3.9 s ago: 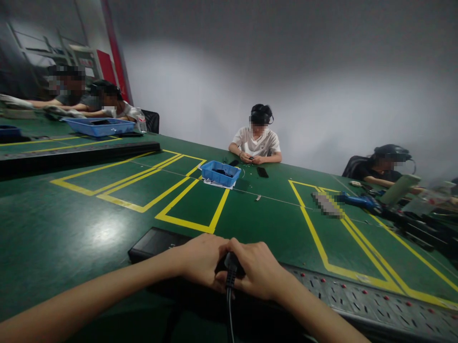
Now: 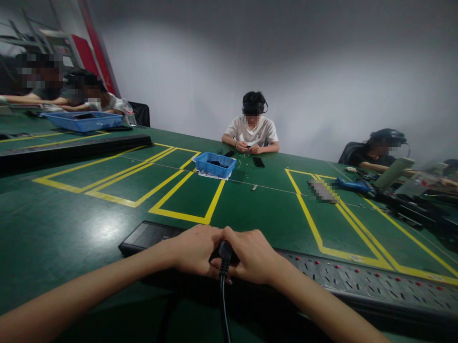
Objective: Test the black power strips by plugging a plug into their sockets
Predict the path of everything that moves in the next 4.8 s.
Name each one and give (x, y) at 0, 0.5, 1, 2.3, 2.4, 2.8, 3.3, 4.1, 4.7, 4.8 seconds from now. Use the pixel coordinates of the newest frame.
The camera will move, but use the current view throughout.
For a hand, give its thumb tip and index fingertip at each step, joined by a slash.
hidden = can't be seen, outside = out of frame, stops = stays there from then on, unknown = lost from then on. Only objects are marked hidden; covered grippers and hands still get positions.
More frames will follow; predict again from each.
black plug with cord: (225, 251) (225, 251) (225, 251) (225, 250) (225, 250) (225, 251) (226, 249) (210, 236) (202, 249) (202, 249)
long black power strip with red indicators: (303, 272) (303, 273) (303, 273) (305, 277) (307, 277) (310, 281) (302, 273) (300, 273) (295, 278) (295, 279)
left hand: (229, 281)/(227, 251) (228, 280)/(227, 252) (228, 280)/(228, 251) (206, 258)/(227, 245) (203, 255)/(222, 244) (202, 253)/(219, 247) (202, 253)/(219, 243) (190, 237)/(195, 236) stops
right hand: (217, 262)/(225, 245) (217, 262)/(225, 245) (217, 262)/(224, 244) (217, 262)/(222, 246) (217, 262)/(223, 246) (219, 260)/(222, 245) (220, 256)/(223, 245) (200, 236)/(205, 234) (196, 250)/(201, 239) (196, 252)/(202, 239)

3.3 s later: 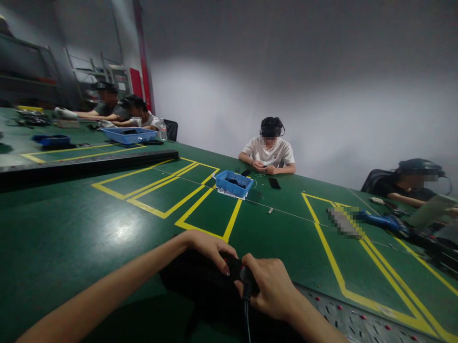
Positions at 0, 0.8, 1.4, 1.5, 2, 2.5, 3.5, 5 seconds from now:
black plug with cord: (247, 276) (235, 261) (225, 272) stops
long black power strip with red indicators: (324, 316) (322, 316) (317, 321) (316, 322) (306, 312) (299, 303) stops
left hand: (225, 277)/(239, 268) (216, 258)/(217, 257) (213, 257)/(214, 255) (213, 258)/(214, 256) (228, 261)/(230, 260) stops
right hand: (241, 282)/(244, 271) (227, 260)/(230, 258) (221, 272)/(224, 261) (220, 275)/(225, 262) (233, 290)/(222, 273) (228, 298)/(217, 278) stops

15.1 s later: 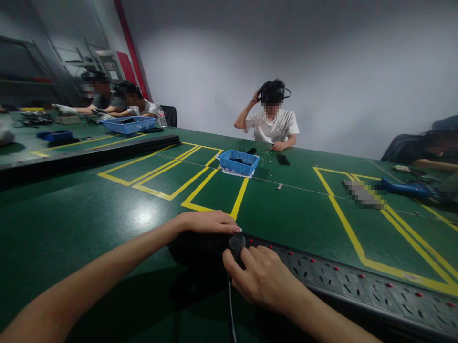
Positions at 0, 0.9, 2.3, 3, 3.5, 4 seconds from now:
black plug with cord: (237, 245) (237, 244) (237, 245) (237, 245) (234, 249) (282, 183)
right hand: (236, 272)/(225, 253) (235, 271)/(225, 254) (236, 271)/(225, 254) (235, 269)/(225, 253) (234, 258)/(230, 235) (288, 179)/(280, 177)

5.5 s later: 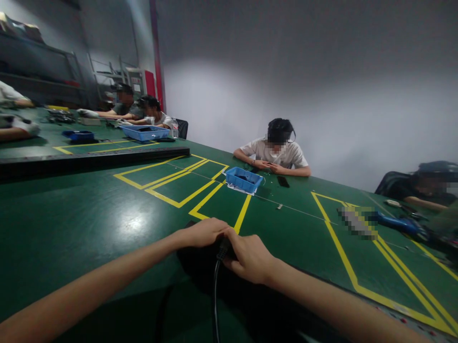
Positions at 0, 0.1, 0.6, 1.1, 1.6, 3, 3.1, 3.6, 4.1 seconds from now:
long black power strip with red indicators: (315, 295) (314, 296) (309, 284) (315, 285) stops

